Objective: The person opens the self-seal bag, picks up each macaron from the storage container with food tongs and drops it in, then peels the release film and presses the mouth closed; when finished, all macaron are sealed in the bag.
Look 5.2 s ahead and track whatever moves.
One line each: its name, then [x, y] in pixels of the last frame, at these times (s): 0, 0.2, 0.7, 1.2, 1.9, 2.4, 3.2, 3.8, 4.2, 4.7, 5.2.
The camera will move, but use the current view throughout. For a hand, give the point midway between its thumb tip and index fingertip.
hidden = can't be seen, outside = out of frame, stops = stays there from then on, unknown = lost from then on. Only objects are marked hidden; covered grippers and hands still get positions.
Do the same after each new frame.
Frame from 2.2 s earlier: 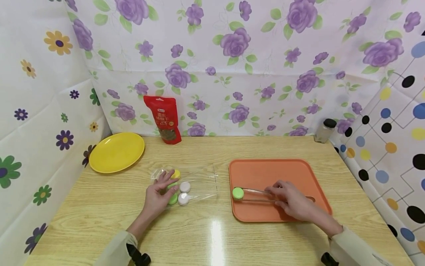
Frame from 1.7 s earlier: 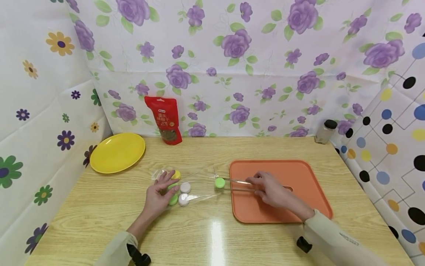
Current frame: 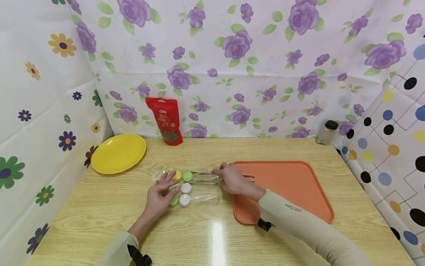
metal food tongs: [219, 177] [219, 177] [223, 179] [251, 183] [321, 190] [347, 199] [348, 204] [349, 205] [349, 211] stops
right hand: [215, 175] [214, 176] [217, 177] [245, 181] [314, 189] [339, 195] [341, 199] [340, 200] [319, 194] [215, 211] [203, 198]

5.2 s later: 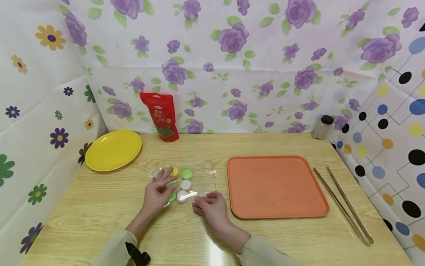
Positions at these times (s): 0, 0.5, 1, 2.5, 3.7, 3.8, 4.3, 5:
clear self-seal bag: [187, 183] [188, 183] [188, 182] [187, 186] [206, 181] [205, 184] [222, 205] [232, 221]
right hand: [199, 194] [196, 193] [194, 193] [208, 186] [235, 160] [233, 167] [247, 185] [259, 192]

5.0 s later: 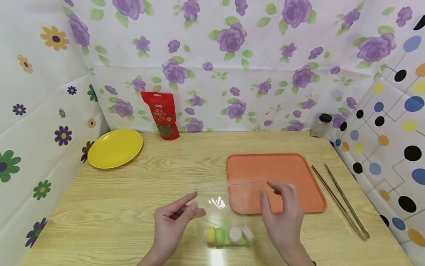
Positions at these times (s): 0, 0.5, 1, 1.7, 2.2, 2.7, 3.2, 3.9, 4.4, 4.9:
thin release film strip: hidden hidden hidden [229, 196] [282, 176] [350, 217] [340, 224] [343, 228] [342, 232] [342, 234]
left hand: [195, 197] [198, 201] [203, 205] [203, 204] [196, 201] stops
right hand: [256, 186] [196, 195] [201, 197] [225, 178] [316, 148] [338, 170] [328, 186] [333, 188] [334, 194] [337, 197]

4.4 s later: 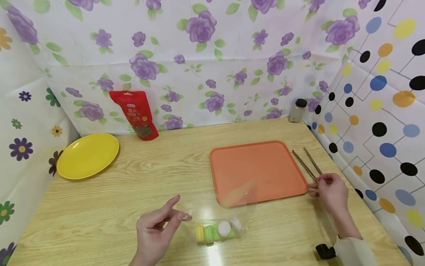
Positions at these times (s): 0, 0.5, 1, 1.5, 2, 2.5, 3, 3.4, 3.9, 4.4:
thin release film strip: [323, 211] [323, 212] [318, 206] [313, 207] [301, 203] [298, 203] [300, 202] hidden hidden hidden
left hand: [179, 204] [180, 204] [180, 204] [181, 205] [181, 205] [181, 205] [181, 205] [181, 203] [176, 195] [177, 198]
right hand: [314, 176] [316, 178] [307, 173] [310, 182] [302, 185] [307, 188] [324, 171] [253, 183] [243, 184] [245, 184]

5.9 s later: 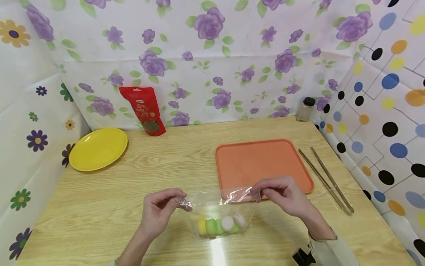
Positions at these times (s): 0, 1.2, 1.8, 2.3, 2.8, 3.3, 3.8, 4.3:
left hand: [183, 195] [181, 194] [185, 194] [185, 192] [189, 197] [188, 202] [186, 200] [192, 204]
right hand: [254, 189] [252, 190] [249, 191] [243, 181] [196, 205] [224, 201] [245, 197] [243, 198]

